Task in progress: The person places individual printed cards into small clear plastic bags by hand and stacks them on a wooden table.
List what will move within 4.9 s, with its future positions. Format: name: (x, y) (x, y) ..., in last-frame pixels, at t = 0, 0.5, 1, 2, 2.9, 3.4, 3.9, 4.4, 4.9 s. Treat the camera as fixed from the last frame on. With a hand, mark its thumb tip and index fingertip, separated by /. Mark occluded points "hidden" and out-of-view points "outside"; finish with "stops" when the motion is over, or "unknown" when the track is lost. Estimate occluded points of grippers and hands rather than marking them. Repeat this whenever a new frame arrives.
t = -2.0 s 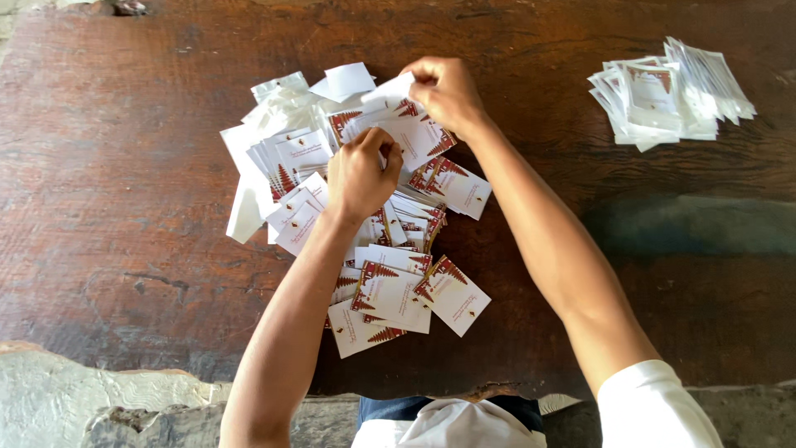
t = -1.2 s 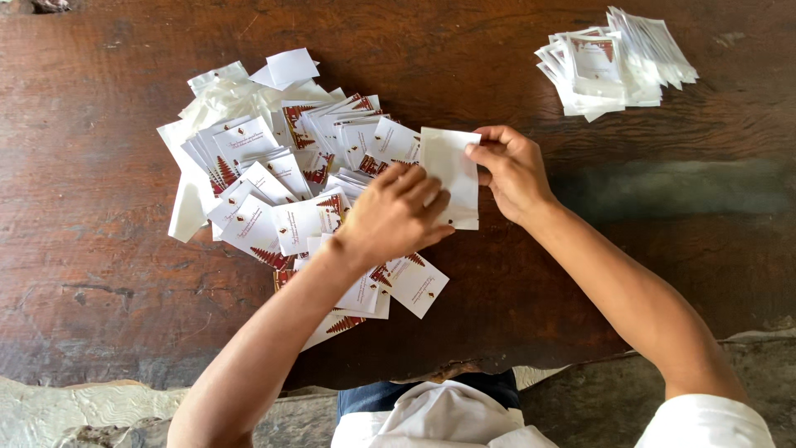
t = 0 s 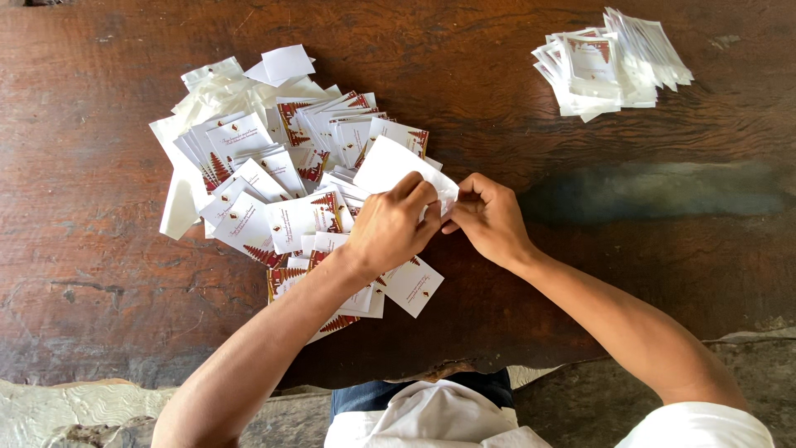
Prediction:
small clear plastic bag: (403, 172) (420, 196) (421, 197) (403, 160) (397, 161) (409, 180) (397, 184) (398, 185) (413, 201)
white card with red print: (412, 284) (412, 284) (412, 284) (412, 284) (442, 220) (467, 191) (463, 194) (468, 193) (455, 209)
left hand: (436, 208)/(433, 206) (431, 262)/(454, 184) (431, 264)/(448, 185) (435, 205)/(419, 126) (422, 208)/(417, 130) (439, 226)/(435, 150) (447, 227)/(444, 158) (454, 227)/(441, 152) (463, 243)/(450, 175)
right hand: (448, 208)/(443, 201) (445, 211)/(441, 212) (447, 208)/(441, 212) (405, 281)/(418, 211) (438, 239)/(435, 192) (463, 208)/(468, 182) (468, 216)/(478, 188) (506, 182)/(515, 154) (479, 207)/(479, 207)

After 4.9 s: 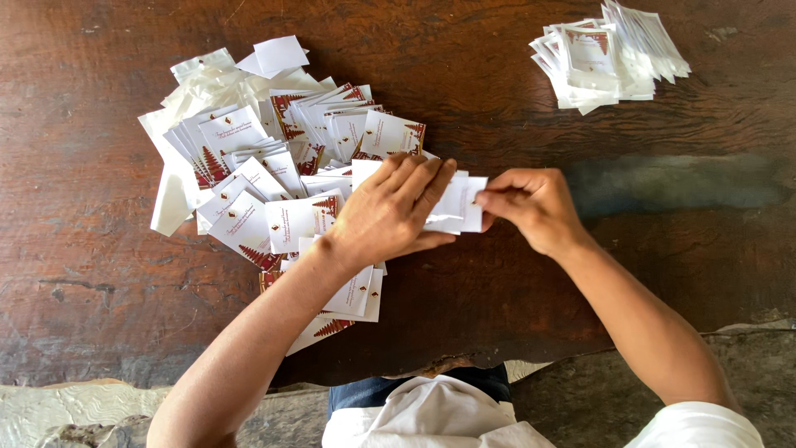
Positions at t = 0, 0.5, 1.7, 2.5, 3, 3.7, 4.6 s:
small clear plastic bag: (410, 194) (431, 217) (452, 203) (473, 159) (475, 152) (604, 54) (597, 53)
white card with red print: (453, 203) (439, 218) (448, 200) (474, 153) (477, 144) (603, 49) (598, 48)
left hand: (461, 237)/(448, 168) (478, 261)/(470, 199) (410, 179)/(417, 182) (449, 201)/(445, 212) (437, 193)/(443, 205) (391, 149)/(400, 163) (218, 69)/(248, 112)
right hand: (477, 201)/(478, 200) (454, 223)/(450, 216) (471, 218)/(473, 226) (460, 201)/(457, 202) (472, 195)/(471, 199) (651, 57)/(636, 90) (341, 90)/(333, 72)

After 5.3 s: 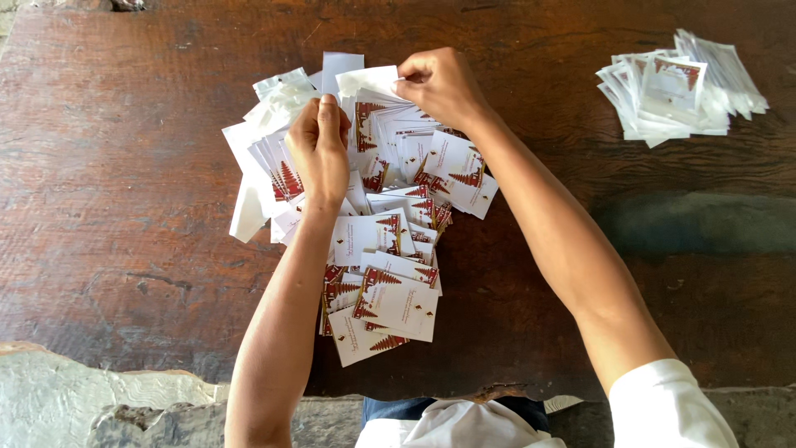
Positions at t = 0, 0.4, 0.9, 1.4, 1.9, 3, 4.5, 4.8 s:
small clear plastic bag: (369, 83) (403, 79) (468, 111) (521, 160) (486, 191) (466, 186) (477, 203) (451, 165)
left hand: (326, 97)/(344, 136) (384, 125)/(393, 99) (398, 148)/(387, 145) (500, 212)/(473, 168) (492, 210)/(481, 221) (497, 233)/(478, 224) (500, 247)/(508, 204) (471, 191)/(473, 141)
right hand: (396, 88)/(393, 82) (432, 88)/(433, 80) (494, 86)/(486, 81) (558, 125)/(568, 113) (535, 166)/(531, 158) (500, 211)/(502, 228) (504, 217)/(501, 220) (490, 213)/(509, 168)

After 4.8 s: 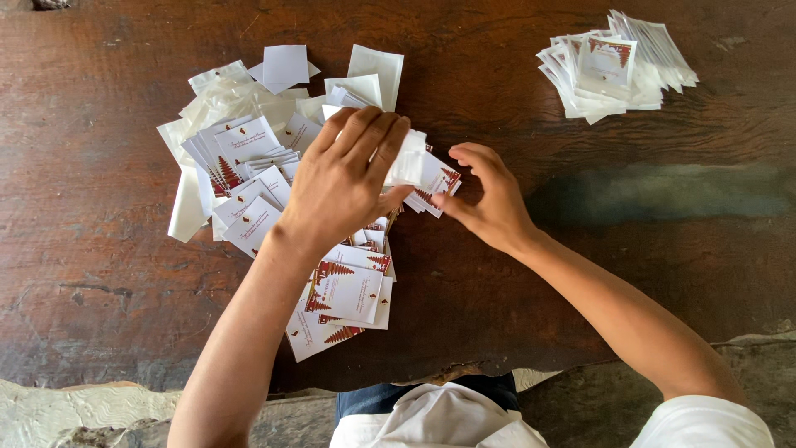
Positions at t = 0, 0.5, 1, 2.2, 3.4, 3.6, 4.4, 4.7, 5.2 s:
small clear plastic bag: (386, 149) (379, 159) (402, 166) (423, 191) (423, 194) (425, 195) (434, 202) (456, 150) (489, 174)
white card with red print: (434, 180) (444, 174) (479, 186) (486, 216) (469, 205) (460, 206) (430, 199) (455, 144) (492, 168)
left hand: (409, 175)/(404, 124) (405, 194)/(400, 145) (428, 204)/(438, 157) (458, 228)/(458, 175) (465, 229)/(461, 172) (467, 231)/(459, 171) (472, 245)/(499, 203) (472, 232)/(477, 175) (461, 214)/(438, 229)
right hand: (435, 198)/(452, 152) (440, 206)/(460, 152) (482, 225)/(492, 145) (478, 210)/(474, 182) (494, 206)/(486, 224) (495, 209)/(480, 210) (482, 234)/(473, 230) (495, 195)/(478, 187) (468, 219)/(461, 212)

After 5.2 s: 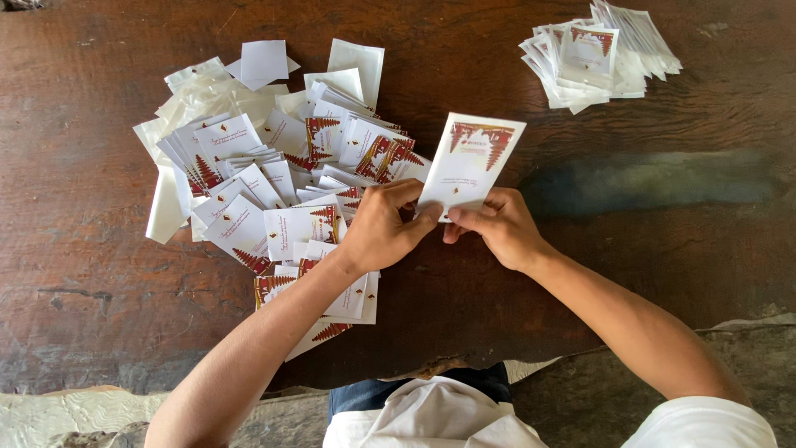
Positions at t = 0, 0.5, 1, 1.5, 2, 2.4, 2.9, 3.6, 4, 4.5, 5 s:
small clear plastic bag: (469, 167) (447, 147) (606, 36) (586, 50) stops
white card with red print: (471, 161) (447, 141) (607, 28) (585, 45) stops
white card with red print: hidden hidden hidden hidden (367, 144) (401, 115) (312, 112) (292, 118) (333, 119) (402, 135) (472, 114)
small clear plastic bag: (335, 82) (335, 82) (335, 82) (335, 82) (335, 82) (335, 82) (335, 82) (360, 56) (442, 133) (423, 205) (410, 147)
left hand: (442, 208)/(419, 224) (419, 198)/(415, 207) (371, 147)/(372, 157) (334, 128)/(334, 136) (318, 123)/(318, 129) (332, 121)/(328, 120) (300, 108)/(302, 102) (275, 121)/(281, 110) (320, 123)/(326, 107) (384, 143)/(386, 131) (358, 131)/(364, 131)
right hand: (450, 213)/(443, 206) (459, 191)/(451, 196) (621, 61)/(605, 84) (499, 129)/(506, 120) (359, 148)/(369, 131) (407, 100)/(411, 94) (373, 85)/(374, 86) (379, 51)/(380, 44) (459, 93)/(461, 84) (420, 166)/(420, 155) (478, 137)/(476, 125)

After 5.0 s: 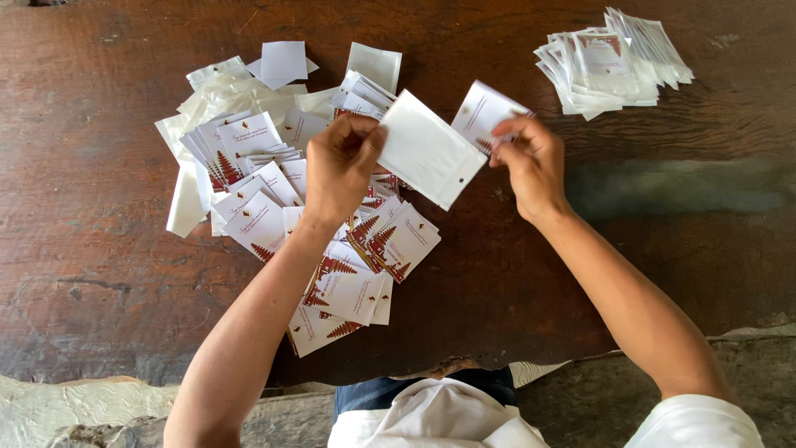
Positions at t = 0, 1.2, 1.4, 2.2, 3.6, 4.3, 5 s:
white card with red print: (490, 119) (458, 199) (459, 195) hidden (465, 168) (467, 183) (458, 172)
small clear plastic bag: (429, 149) (411, 160) (419, 158) (428, 189) (397, 171) (399, 179) (391, 174)
left hand: (379, 133)/(384, 133) (439, 200)/(422, 198) (436, 203)/(420, 201) (458, 237)/(452, 156) (427, 200)/(419, 137) (424, 208)/(425, 148) (421, 201)/(424, 142)
right hand: (494, 142)/(493, 130) (434, 194)/(446, 210) (436, 190)/(451, 208) (446, 184)/(453, 204) (476, 153)/(470, 133) (468, 165)/(458, 152) (473, 161)/(477, 156)

